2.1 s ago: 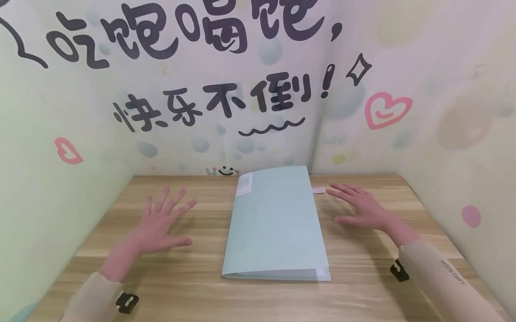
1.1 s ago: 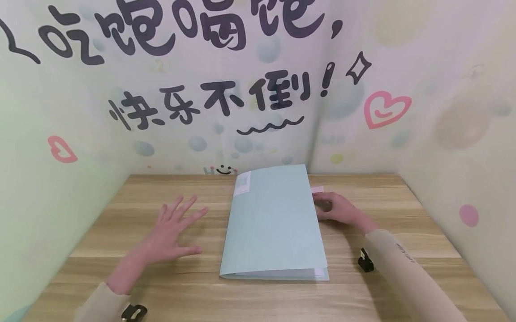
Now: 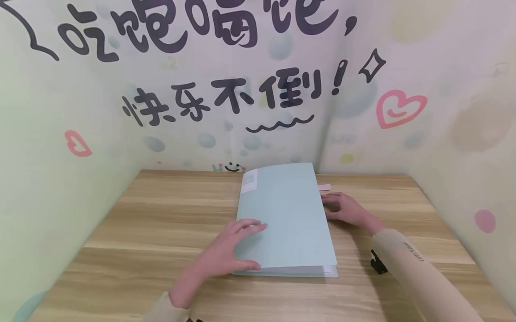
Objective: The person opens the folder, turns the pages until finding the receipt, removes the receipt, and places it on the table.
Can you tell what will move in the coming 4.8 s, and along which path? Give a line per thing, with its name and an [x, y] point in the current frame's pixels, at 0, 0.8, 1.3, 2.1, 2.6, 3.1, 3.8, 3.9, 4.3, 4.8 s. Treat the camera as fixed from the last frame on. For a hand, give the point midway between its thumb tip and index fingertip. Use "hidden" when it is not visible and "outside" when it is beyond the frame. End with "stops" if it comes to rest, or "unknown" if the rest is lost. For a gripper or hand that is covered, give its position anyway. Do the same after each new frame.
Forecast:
light blue folder: [284, 221] [283, 220] [272, 217] [240, 222] stops
left hand: [262, 246] [276, 260] [250, 250] [206, 240] [169, 220] [144, 221] [139, 241] [141, 244] [148, 249] [154, 250]

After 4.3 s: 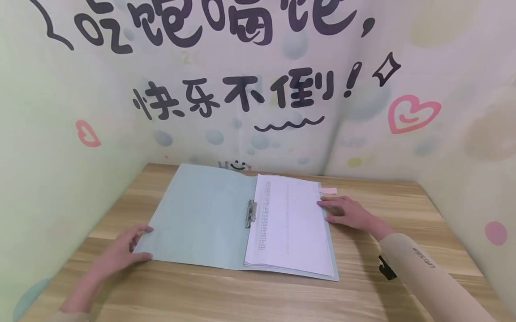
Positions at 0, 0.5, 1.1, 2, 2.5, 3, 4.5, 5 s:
white printed sheet: [289, 223] [289, 223] [289, 223] [289, 223] [289, 223] [289, 222] [290, 216] [291, 211]
left hand: [153, 243] [159, 244] [172, 241] stops

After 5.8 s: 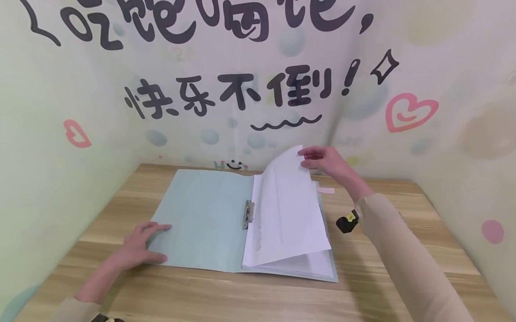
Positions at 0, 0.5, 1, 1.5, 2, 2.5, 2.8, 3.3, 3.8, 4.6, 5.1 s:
white printed sheet: [286, 210] [276, 204] [254, 203] [233, 206] [219, 212] [215, 218] [215, 220] [215, 220] [217, 221] [217, 220] [220, 218]
left hand: [168, 243] [168, 243] [168, 243] [168, 243] [167, 243] [167, 244] [167, 244] [168, 244] [180, 234] [187, 245] [188, 246]
right hand: [299, 158] [280, 146] [255, 143] [230, 151] [214, 165] [208, 181] [206, 190] [205, 199] [204, 203] [206, 199] [238, 180]

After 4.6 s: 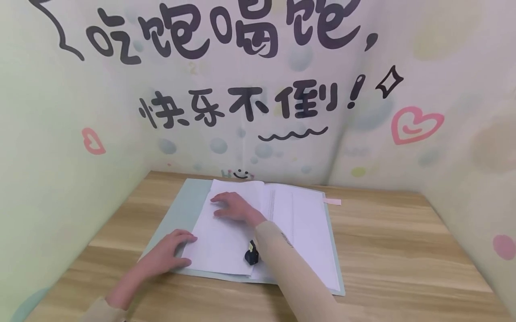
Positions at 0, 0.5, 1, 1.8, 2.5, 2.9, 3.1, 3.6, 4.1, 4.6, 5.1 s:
right hand: [214, 206] [245, 188] [292, 182] [319, 199] [320, 204] [320, 203] [320, 203] [319, 201] [322, 196] [323, 192] [322, 189]

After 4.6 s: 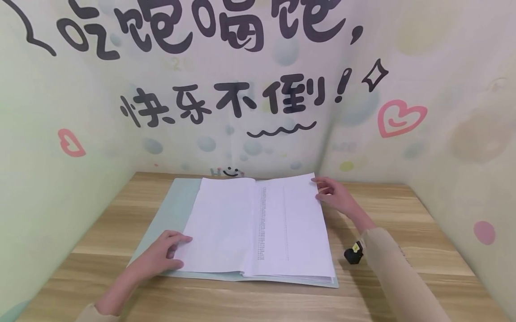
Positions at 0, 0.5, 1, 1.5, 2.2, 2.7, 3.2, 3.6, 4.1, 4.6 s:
white printed sheet: [289, 226] [290, 224] [290, 220] [285, 215] [267, 213] [249, 211] [244, 213] [231, 216] [215, 220] [212, 224]
left hand: [188, 252] [188, 252] [188, 252] [188, 253] [186, 253] [186, 253] [185, 252] [184, 246] [179, 246] [176, 247]
right hand: [313, 187] [312, 184] [308, 171] [293, 160] [265, 151] [248, 151] [232, 154] [221, 161] [207, 175] [203, 188]

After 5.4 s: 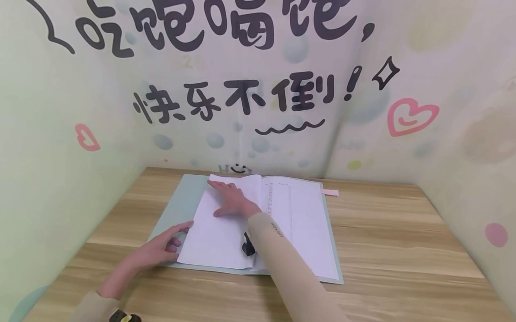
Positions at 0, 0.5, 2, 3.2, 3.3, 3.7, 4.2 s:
right hand: [210, 197] [209, 208] [210, 208] [254, 180] [262, 177] [293, 171] [317, 177]

